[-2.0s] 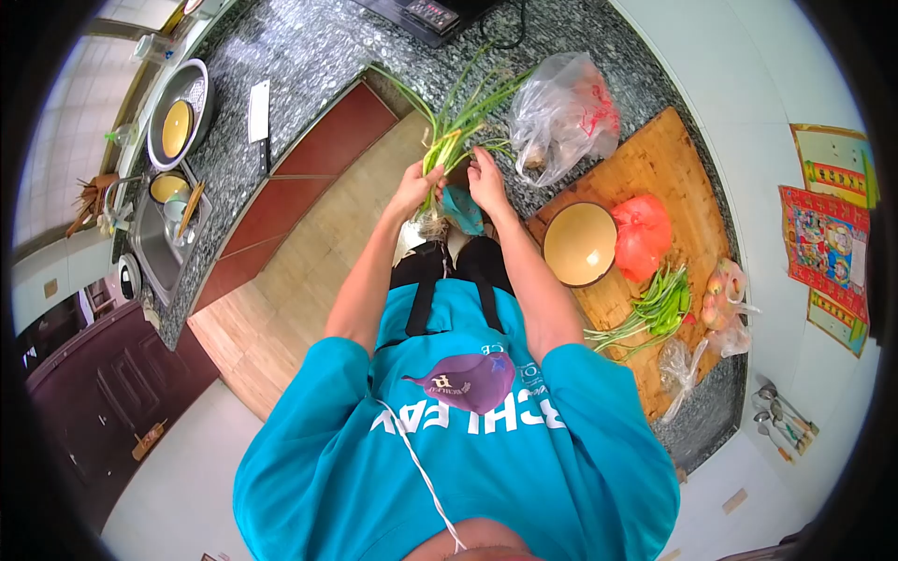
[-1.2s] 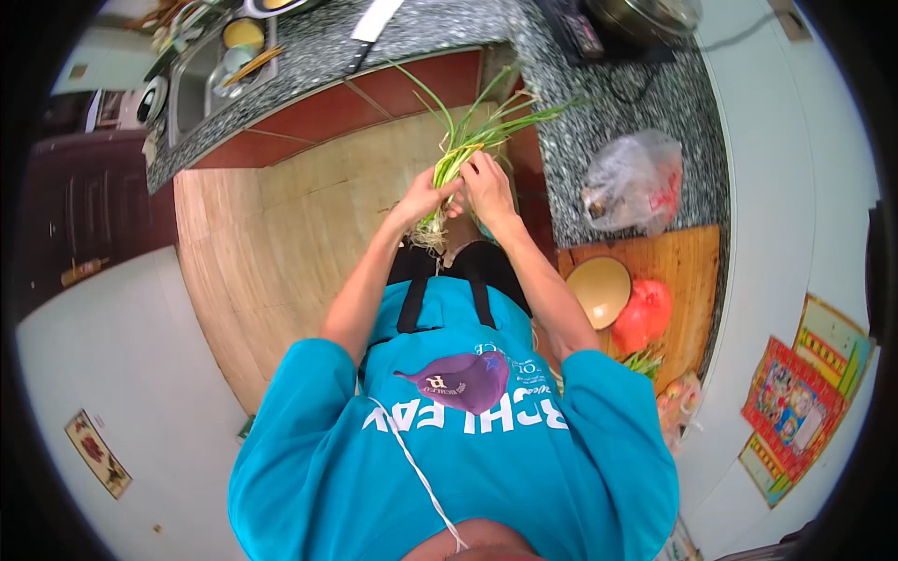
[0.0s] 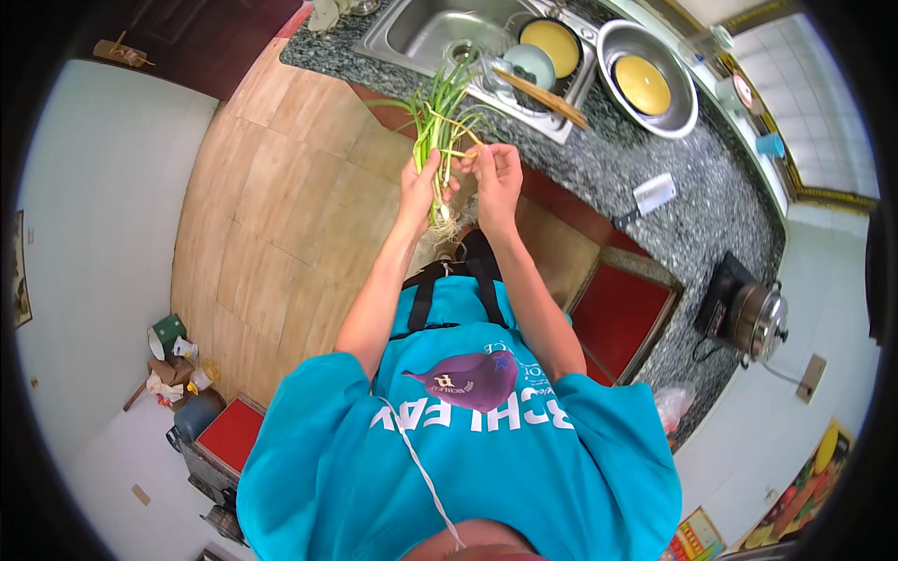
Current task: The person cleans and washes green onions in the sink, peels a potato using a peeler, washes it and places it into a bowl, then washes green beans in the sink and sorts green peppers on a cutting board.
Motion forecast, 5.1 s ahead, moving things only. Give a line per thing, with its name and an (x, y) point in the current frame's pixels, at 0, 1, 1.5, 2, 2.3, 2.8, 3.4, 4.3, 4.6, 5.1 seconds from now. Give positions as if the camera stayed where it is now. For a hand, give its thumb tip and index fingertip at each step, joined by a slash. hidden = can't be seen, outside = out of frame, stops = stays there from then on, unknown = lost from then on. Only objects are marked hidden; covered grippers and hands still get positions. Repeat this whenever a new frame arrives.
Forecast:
bunch of green onions: (436, 140) (357, 15) (332, 10) (399, 4) (421, 15) (367, 21) (439, 29) (463, 40) (425, 16) (465, 44)
withered yellow onion leaf: (464, 144) (469, 68) (400, 45) (343, 33) stops
left hand: (434, 148)/(449, 156) (365, 19)/(369, 23) (332, 13)/(339, 15) (398, 10)/(404, 16) (422, 25)/(421, 30) (379, 38)/(380, 40) (422, 44)/(422, 50) (454, 17)/(455, 21) (447, 1)/(442, 6) (490, 40)/(490, 40)
right hand: (485, 152)/(484, 155) (489, 41)/(490, 47) (367, 29)/(372, 30) (405, 9)/(406, 17) (464, 20)/(463, 29) (365, 1)/outside (446, 14)/(442, 19) (524, 15)/(524, 23) (534, 8)/(553, 4) (487, 25)/(493, 30)

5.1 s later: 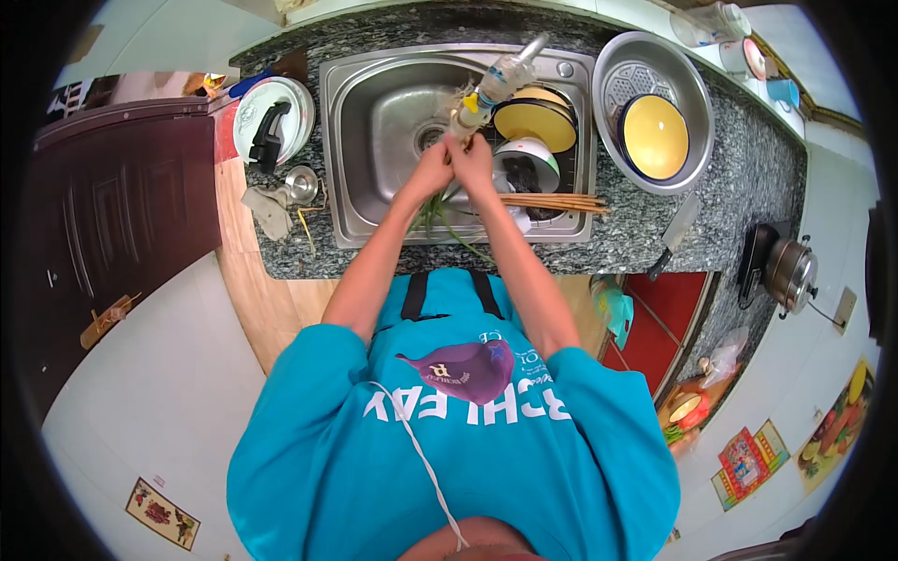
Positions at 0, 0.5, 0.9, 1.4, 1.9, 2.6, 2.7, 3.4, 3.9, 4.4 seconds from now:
bunch of green onions: (441, 180) (433, 175) (448, 152) (475, 144) (457, 148) (453, 155) (439, 153) (432, 187) (435, 140) (452, 170)
left hand: (464, 156)/(461, 148) (455, 168)/(451, 158) (435, 173)/(429, 161) (431, 174)/(413, 143) (416, 105)/(426, 109) (434, 136)/(451, 132) (461, 146)/(471, 146) (434, 142)/(443, 152) (436, 114)/(442, 117) (448, 125)/(451, 138)
right hand: (451, 142)/(457, 135) (470, 117)/(459, 124) (488, 119)/(477, 123) (540, 141)/(518, 137) (533, 162)/(512, 167) (517, 157)/(499, 153) (500, 152)/(486, 150) (438, 145)/(443, 152) (449, 172)/(451, 143) (491, 121)/(498, 100)

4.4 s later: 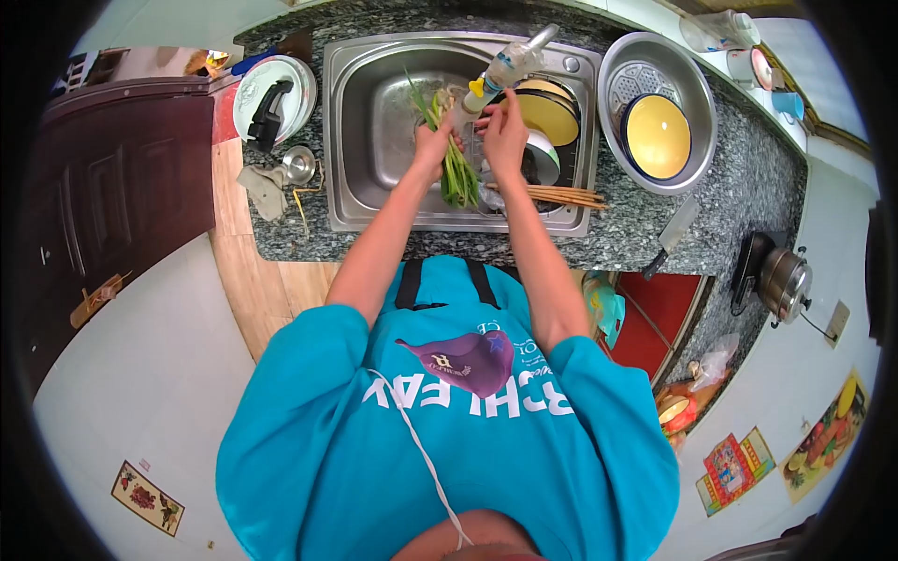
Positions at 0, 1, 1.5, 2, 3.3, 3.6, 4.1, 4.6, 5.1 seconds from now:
bunch of green onions: (452, 157) (421, 186) (424, 213) (598, 390) (729, 358) (734, 371) (743, 384) stops
left hand: (450, 111)/(452, 125) (428, 149)/(432, 146) (439, 173)/(434, 168) (588, 366)/(589, 354) (713, 338)/(720, 332) (714, 350)/(727, 343) (739, 357)/(739, 355) (729, 388)/(733, 393) (714, 371)/(715, 372)
right hand: (495, 110)/(503, 89) (416, 182)/(434, 150) (430, 221)/(441, 201) (558, 350)/(573, 343) (695, 366)/(696, 364) (706, 383)/(707, 384) (714, 386)/(715, 389) (706, 387)/(703, 384) (723, 389)/(718, 386)

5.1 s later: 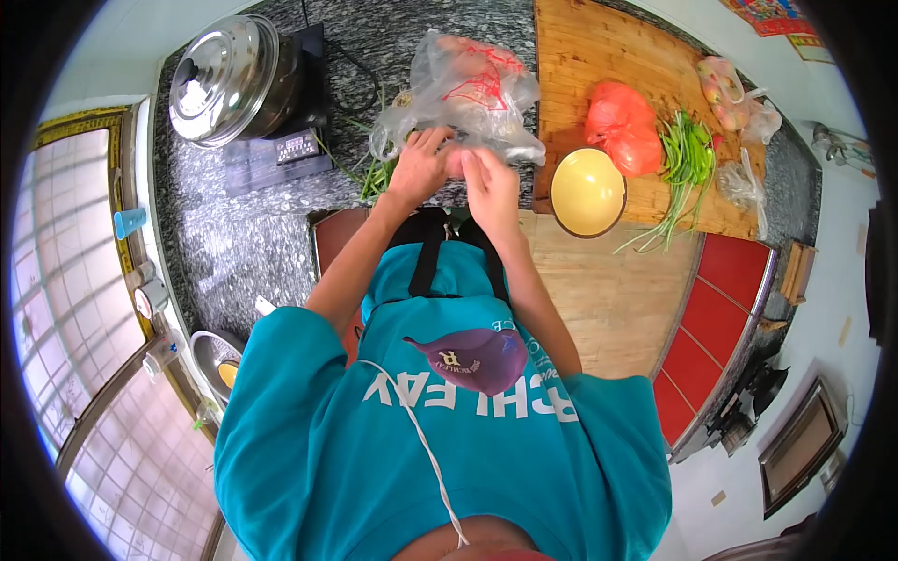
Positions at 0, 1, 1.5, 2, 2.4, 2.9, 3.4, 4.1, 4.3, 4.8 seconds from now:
small clear plastic bag: hidden (471, 105) (471, 106) (449, 120) (422, 137) (385, 149) (357, 167) (401, 123) (410, 151) (410, 151)
potato: hidden hidden (472, 105) (458, 129) (428, 146) (407, 151) (417, 162) (469, 174) (487, 197) (400, 326)
left hand: (451, 158)/(457, 148) (450, 103)/(452, 76) (474, 125)/(453, 98) (452, 135)/(432, 137) (418, 136)/(403, 149) (338, 139)/(361, 158) (314, 167)/(324, 176) (354, 152)/(347, 147) (348, 182)/(315, 186) (399, 337)/(384, 318)
right hand: (463, 157)/(463, 168) (518, 95)/(518, 84) (505, 111)/(506, 105) (494, 120)/(493, 113) (471, 134)/(472, 123) (451, 160)/(447, 144) (424, 169)/(416, 137) (461, 193)/(492, 172) (483, 213)/(514, 199) (406, 334)/(415, 309)

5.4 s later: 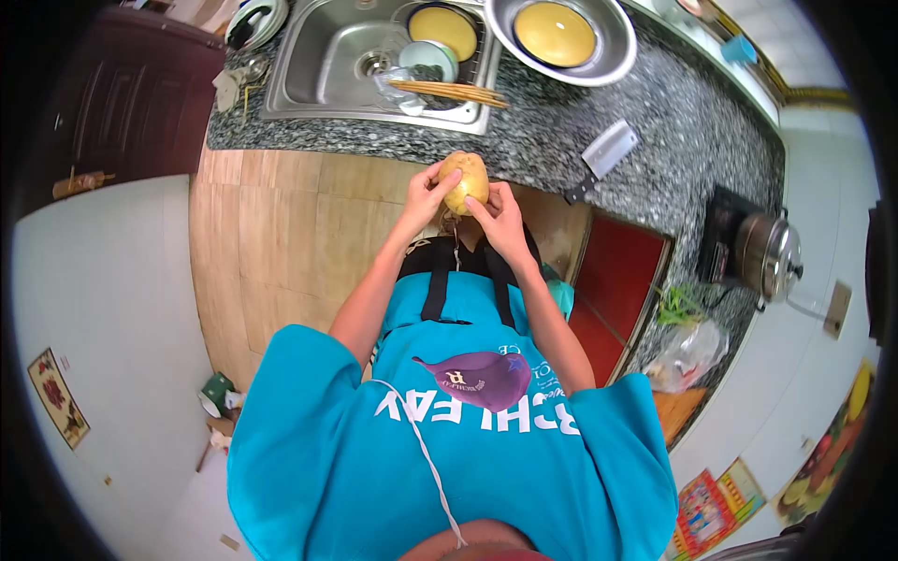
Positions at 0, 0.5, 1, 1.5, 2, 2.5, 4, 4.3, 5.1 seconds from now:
potato: (464, 182) (378, 113) (344, 75) (362, 46) (367, 31) (367, 45) (370, 29) (367, 36) (350, 61)
left hand: (459, 172)/(462, 162) (372, 104)/(373, 100) (336, 64)/(345, 64) (355, 33)/(364, 41) (358, 26)/(369, 31) (348, 34)/(365, 47) (368, 17)/(385, 20) (354, 20)/(382, 26) (333, 49)/(346, 46)
right hand: (468, 199)/(479, 191) (386, 127)/(400, 118) (354, 78)/(369, 73) (410, 13)/outside (363, 24)/(370, 18) (374, 23)/(373, 23) (367, 24)/(367, 18) (397, 10)/outside (360, 42)/(361, 47)

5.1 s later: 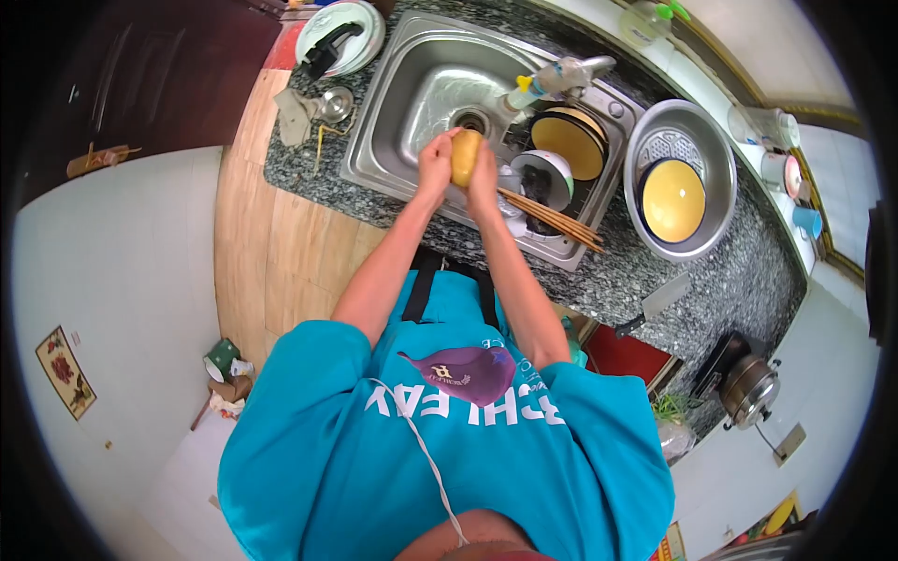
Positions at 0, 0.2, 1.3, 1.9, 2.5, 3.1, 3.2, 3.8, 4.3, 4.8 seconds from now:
potato: (464, 157) (451, 162) (341, 140) (358, 131) (410, 143) (384, 147) stops
black peeler: (330, 49) (330, 49) (338, 49) (408, 121) (420, 154) (412, 146) (418, 143) (422, 142) (428, 142) (459, 138)
left hand: (447, 134)/(460, 129) (444, 138)/(455, 143) (329, 115)/(352, 121) (336, 111)/(368, 115) (391, 122)/(415, 125) (369, 121)/(395, 128) (370, 123)/(398, 131) (371, 124)/(401, 135) (373, 124)/(403, 137) (373, 132)/(400, 141)
right hand: (484, 142)/(477, 136) (475, 150)/(457, 145) (286, 61)/(315, 48) (368, 131)/(392, 119) (403, 179)/(417, 144) (396, 171)/(403, 134) (399, 165)/(408, 129) (408, 165)/(417, 128) (405, 164)/(430, 129) (434, 157)/(460, 146)

